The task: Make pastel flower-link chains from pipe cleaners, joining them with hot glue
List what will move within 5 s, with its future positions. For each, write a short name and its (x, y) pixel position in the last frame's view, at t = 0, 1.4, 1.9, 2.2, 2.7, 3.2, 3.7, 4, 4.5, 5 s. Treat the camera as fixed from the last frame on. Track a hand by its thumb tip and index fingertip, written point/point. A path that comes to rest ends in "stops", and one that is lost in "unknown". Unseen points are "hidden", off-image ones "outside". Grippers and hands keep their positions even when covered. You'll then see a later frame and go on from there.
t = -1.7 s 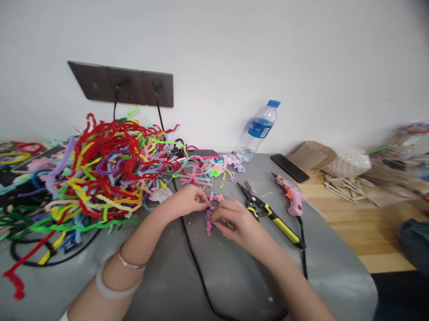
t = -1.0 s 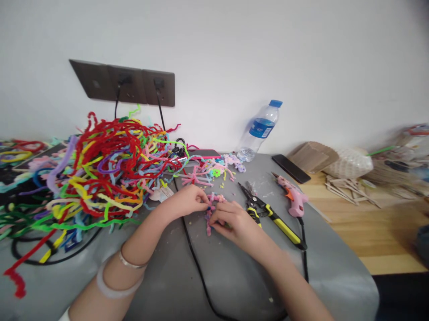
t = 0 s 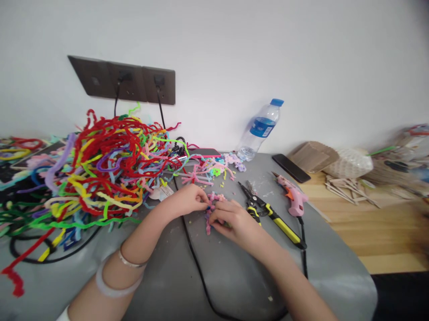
pink pipe-cleaner chain with pastel flowers: (210, 211) (219, 217) (219, 213) (217, 196) (213, 187) (218, 186) (224, 172) stops
left hand: (208, 206)/(209, 210) (203, 196)/(209, 195) (203, 191)/(206, 193) (198, 179)/(199, 181) (197, 174)/(198, 177) (199, 175)/(203, 173) (207, 176)/(210, 180) (212, 183)/(213, 182) (209, 183)/(210, 183) (209, 181)/(209, 183)
right hand: (210, 221)/(210, 229) (225, 172)/(217, 172) (230, 172)/(223, 173) (228, 172)/(220, 175) (223, 175)/(217, 173) (227, 172)/(226, 175) (240, 164)/(239, 165) (245, 162)/(244, 165) (242, 165)/(243, 168) (243, 165)/(244, 168)

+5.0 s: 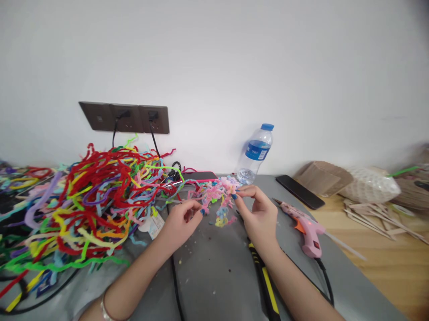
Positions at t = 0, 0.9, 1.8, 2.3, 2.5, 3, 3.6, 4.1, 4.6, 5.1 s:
pink pipe-cleaner chain with pastel flowers: (219, 200) (217, 203) (218, 205) (220, 202) (220, 202) (231, 192) (222, 200) stops
left hand: (202, 212)/(203, 214) (201, 212)/(201, 218) (200, 212)/(200, 218) (201, 214)/(200, 219) (202, 214)/(201, 220) (194, 201)/(188, 216) (208, 216)/(207, 222) (206, 216)/(201, 229) (206, 216)/(205, 230) (194, 204)/(190, 212)
right hand: (236, 195)/(237, 198) (233, 199)/(235, 202) (234, 199)/(235, 204) (238, 196)/(240, 198) (239, 195)/(240, 198) (248, 187)/(250, 191) (239, 192)/(239, 196) (239, 192)/(238, 193) (240, 193)/(239, 194) (239, 194)/(240, 199)

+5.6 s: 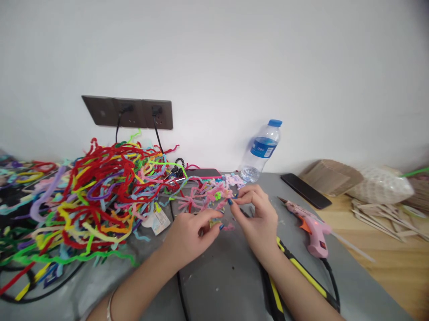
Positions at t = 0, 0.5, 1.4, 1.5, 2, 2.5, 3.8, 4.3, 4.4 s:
pink pipe-cleaner chain with pastel flowers: (218, 205) (214, 205) (231, 197) (230, 197) (230, 198) (231, 196) (223, 223) (221, 230) (221, 229)
left hand: (215, 224)/(222, 218) (229, 223)/(232, 227) (217, 216)/(211, 212) (219, 220)/(217, 218) (215, 217)/(213, 223) (212, 214)/(213, 218) (210, 230)/(212, 233) (209, 236)/(212, 240) (210, 236)/(212, 240)
right hand: (232, 199)/(237, 209) (225, 207)/(230, 217) (247, 187)/(247, 189) (247, 188)/(246, 190) (246, 188)/(247, 192) (247, 186)/(247, 188) (223, 200)/(225, 204) (222, 210)/(220, 211) (224, 210)/(221, 209)

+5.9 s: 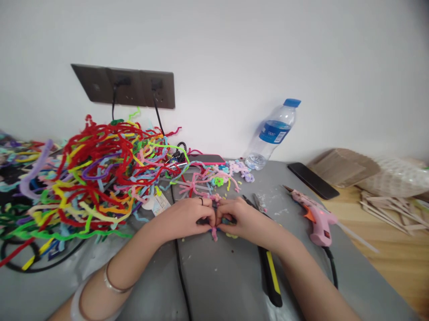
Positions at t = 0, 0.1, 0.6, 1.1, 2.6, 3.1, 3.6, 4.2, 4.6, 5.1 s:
pink pipe-cleaner chain with pastel flowers: (215, 218) (215, 219) (215, 219) (215, 219) (218, 216) (214, 203) (212, 201) (210, 202) (209, 203) (208, 207)
left hand: (209, 224)/(212, 229) (209, 225)/(213, 229) (208, 224)/(212, 230) (207, 224)/(212, 230) (198, 197)/(202, 200) (195, 185)/(201, 187) (194, 185)/(199, 185) (193, 186)/(196, 187) (194, 188)/(196, 189) (194, 192)/(195, 192)
right hand: (219, 226)/(217, 230) (219, 226)/(217, 230) (219, 226)/(218, 231) (218, 226)/(217, 231) (224, 199)/(218, 200) (223, 195)/(218, 195) (220, 198)/(216, 203) (224, 210)/(219, 211) (221, 214)/(216, 212) (219, 215)/(214, 212)

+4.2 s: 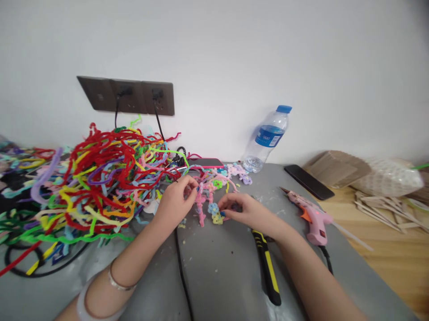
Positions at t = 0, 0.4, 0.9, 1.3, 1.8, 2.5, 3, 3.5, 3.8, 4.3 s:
pink pipe-cleaner chain with pastel flowers: (210, 204) (209, 206) (208, 209) (208, 212) (210, 211) (213, 210) (219, 204) (226, 186) (222, 191) (215, 195)
left hand: (193, 189)/(196, 190) (194, 191)/(196, 192) (194, 195)/(195, 195) (192, 197)/(194, 196) (194, 195)/(197, 195) (199, 191)/(203, 192) (200, 193)/(205, 191) (210, 194)/(214, 190) (225, 212)/(223, 192) (219, 208)/(221, 197)
right hand: (223, 212)/(219, 213) (220, 216)/(215, 214) (219, 217)/(214, 214) (217, 218)/(212, 214) (220, 205)/(214, 206) (220, 196)/(217, 194) (226, 190)/(225, 192) (241, 179)/(242, 182) (237, 184)/(236, 187) (226, 189)/(228, 191)

